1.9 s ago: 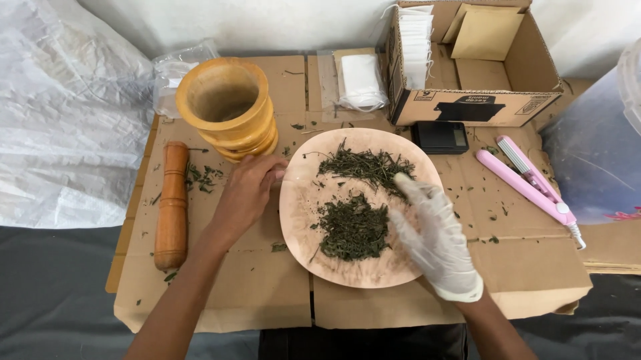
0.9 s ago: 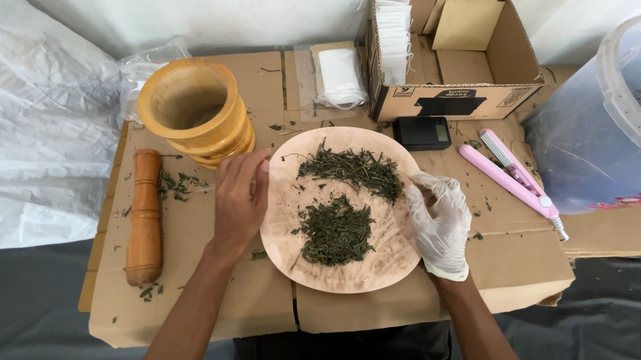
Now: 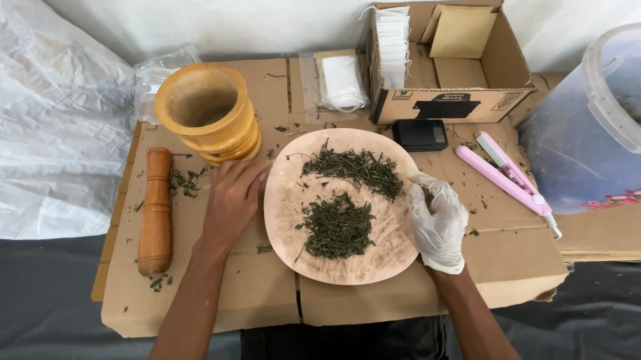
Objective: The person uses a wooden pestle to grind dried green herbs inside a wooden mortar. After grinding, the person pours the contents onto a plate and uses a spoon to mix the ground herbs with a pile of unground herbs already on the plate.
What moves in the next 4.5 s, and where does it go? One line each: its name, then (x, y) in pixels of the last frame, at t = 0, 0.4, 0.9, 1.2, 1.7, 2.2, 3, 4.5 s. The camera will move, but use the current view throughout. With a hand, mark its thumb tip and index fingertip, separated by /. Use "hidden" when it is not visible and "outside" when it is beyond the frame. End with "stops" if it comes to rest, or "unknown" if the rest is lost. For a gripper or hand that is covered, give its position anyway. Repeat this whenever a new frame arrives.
clear plastic spoon: (291, 170) (335, 164) (331, 167) (335, 174) (365, 193) (351, 189) (357, 183) (341, 219)
left hand: (260, 176)/(270, 163) (335, 182)/(319, 133) (337, 166)/(310, 134) (351, 175)/(320, 159) (268, 160)/(272, 154) (272, 165)/(275, 159) stops
right hand: (416, 183)/(414, 175) (337, 206)/(356, 154) (377, 214)/(375, 162) (375, 168)/(362, 168) (387, 200)/(380, 195) (371, 197)/(365, 187) (376, 194)/(370, 183) (363, 231)/(354, 220)

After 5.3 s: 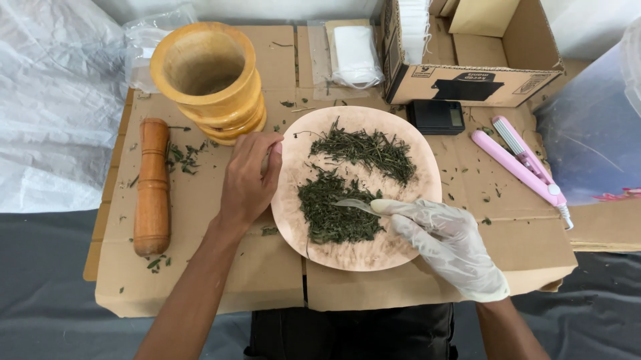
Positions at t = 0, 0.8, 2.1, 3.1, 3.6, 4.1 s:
clear plastic spoon: (367, 207) (318, 214) (383, 235) (402, 203) (395, 202) (402, 199)
right hand: (388, 222)/(376, 214) (336, 257)/(321, 235) (423, 247)/(411, 252) (428, 209)/(416, 209) (423, 197)/(410, 200) (420, 193)/(406, 198)

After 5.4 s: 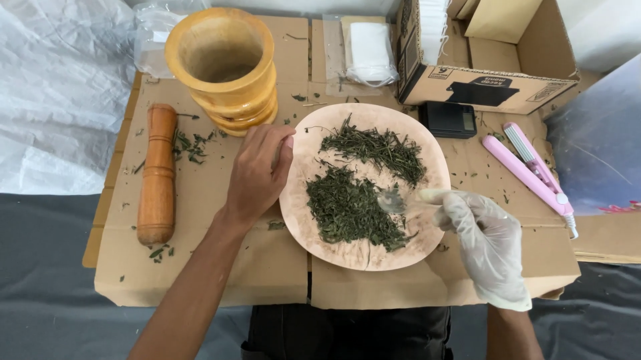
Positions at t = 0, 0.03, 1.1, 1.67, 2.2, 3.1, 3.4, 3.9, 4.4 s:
clear plastic spoon: (407, 202) (407, 202) (388, 212) (385, 212) (384, 188) (379, 208) stops
left hand: (291, 140)/(296, 135) (292, 140)/(297, 135) (291, 140)/(297, 135) (292, 141)/(298, 136) (293, 141)/(298, 136) (297, 137)/(301, 133) (330, 114)/(338, 105) (362, 54)/(364, 55) (358, 52)/(362, 53)
right hand: (435, 196)/(426, 199) (438, 197)/(429, 200) (420, 191)/(415, 224) (416, 190)/(407, 204) (413, 199)/(402, 192) (431, 283)/(412, 205) (428, 151)/(420, 140) (366, 83)/(371, 72) (358, 69)/(366, 67)

